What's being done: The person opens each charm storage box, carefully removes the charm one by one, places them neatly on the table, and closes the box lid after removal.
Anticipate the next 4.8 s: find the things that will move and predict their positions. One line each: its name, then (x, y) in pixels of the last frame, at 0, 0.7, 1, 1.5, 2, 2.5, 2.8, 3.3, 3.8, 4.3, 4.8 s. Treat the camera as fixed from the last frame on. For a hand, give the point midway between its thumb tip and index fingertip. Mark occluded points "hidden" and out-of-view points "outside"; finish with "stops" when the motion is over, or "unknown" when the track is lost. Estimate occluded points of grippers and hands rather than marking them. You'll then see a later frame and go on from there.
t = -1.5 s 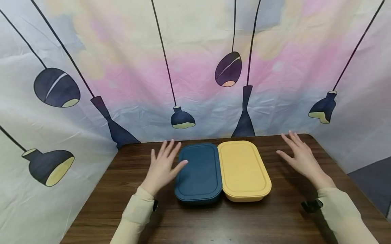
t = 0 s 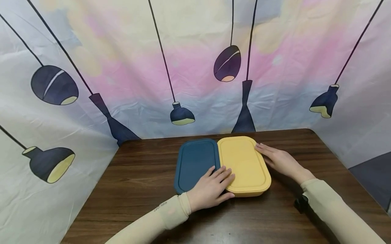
yellow box lid: (243, 163) (243, 164) (242, 164) (243, 162) (244, 160) (243, 154) (242, 151) (251, 140) (271, 136) (280, 129) (289, 127)
left hand: (230, 186) (229, 186) (229, 186) (229, 184) (229, 178) (227, 172) (227, 167) (234, 155) (247, 142) (257, 126) (263, 110)
right hand: (255, 154) (255, 154) (255, 154) (255, 153) (255, 151) (253, 148) (253, 145) (263, 134) (285, 131) (301, 128) (310, 129)

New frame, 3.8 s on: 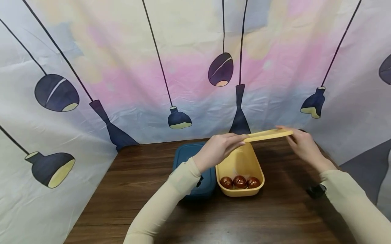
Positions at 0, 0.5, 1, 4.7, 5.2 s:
yellow box lid: (264, 136) (272, 129) (280, 127) hidden hidden
left hand: (241, 141) (249, 125) (255, 111) unknown
right hand: (277, 131) (291, 128) (300, 128) unknown

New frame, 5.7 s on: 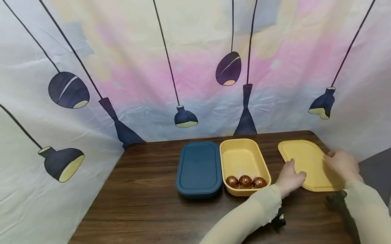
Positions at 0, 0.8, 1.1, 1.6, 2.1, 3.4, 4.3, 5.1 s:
left hand: (296, 166) (253, 139) (229, 135) (192, 128) (177, 136) (178, 149) stops
right hand: (326, 157) (274, 138) (257, 141) (234, 153) (220, 168) (211, 188) stops

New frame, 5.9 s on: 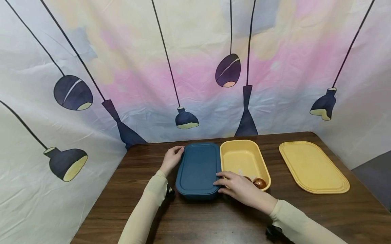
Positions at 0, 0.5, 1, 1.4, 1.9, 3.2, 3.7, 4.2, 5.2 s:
dark blue box lid: (198, 169) (197, 169) (196, 165) (195, 161) (198, 152) (258, 134) (273, 140) (283, 150) (299, 160)
left hand: (179, 148) (179, 148) (178, 145) (176, 141) (179, 138) (217, 147) (235, 158) (250, 168) (269, 179)
right hand: (212, 190) (211, 190) (208, 185) (208, 181) (217, 169) (294, 116) (304, 113) (307, 118) (311, 122)

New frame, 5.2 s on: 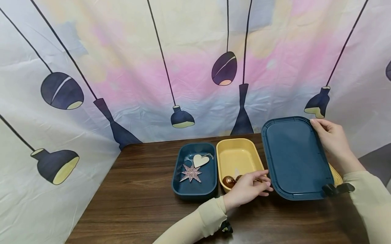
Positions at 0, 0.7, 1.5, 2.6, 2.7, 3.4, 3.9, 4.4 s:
dark blue box lid: (296, 158) (301, 156) (289, 155) (283, 161) (283, 161) (283, 163) stops
left hand: (266, 178) (280, 184) (277, 184) (275, 187) (275, 187) unknown
right hand: (306, 120) (308, 118) (294, 125) (288, 134) (288, 135) (288, 138) (287, 141) (287, 141)

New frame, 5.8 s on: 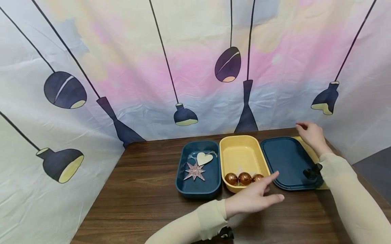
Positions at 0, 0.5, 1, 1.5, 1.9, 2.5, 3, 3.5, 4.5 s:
left hand: (278, 183) (243, 162) (218, 170) (215, 181) (215, 185) (216, 186) (218, 183) (223, 162) (240, 167)
right hand: (293, 123) (284, 117) (271, 123) (259, 138) (253, 144) stops

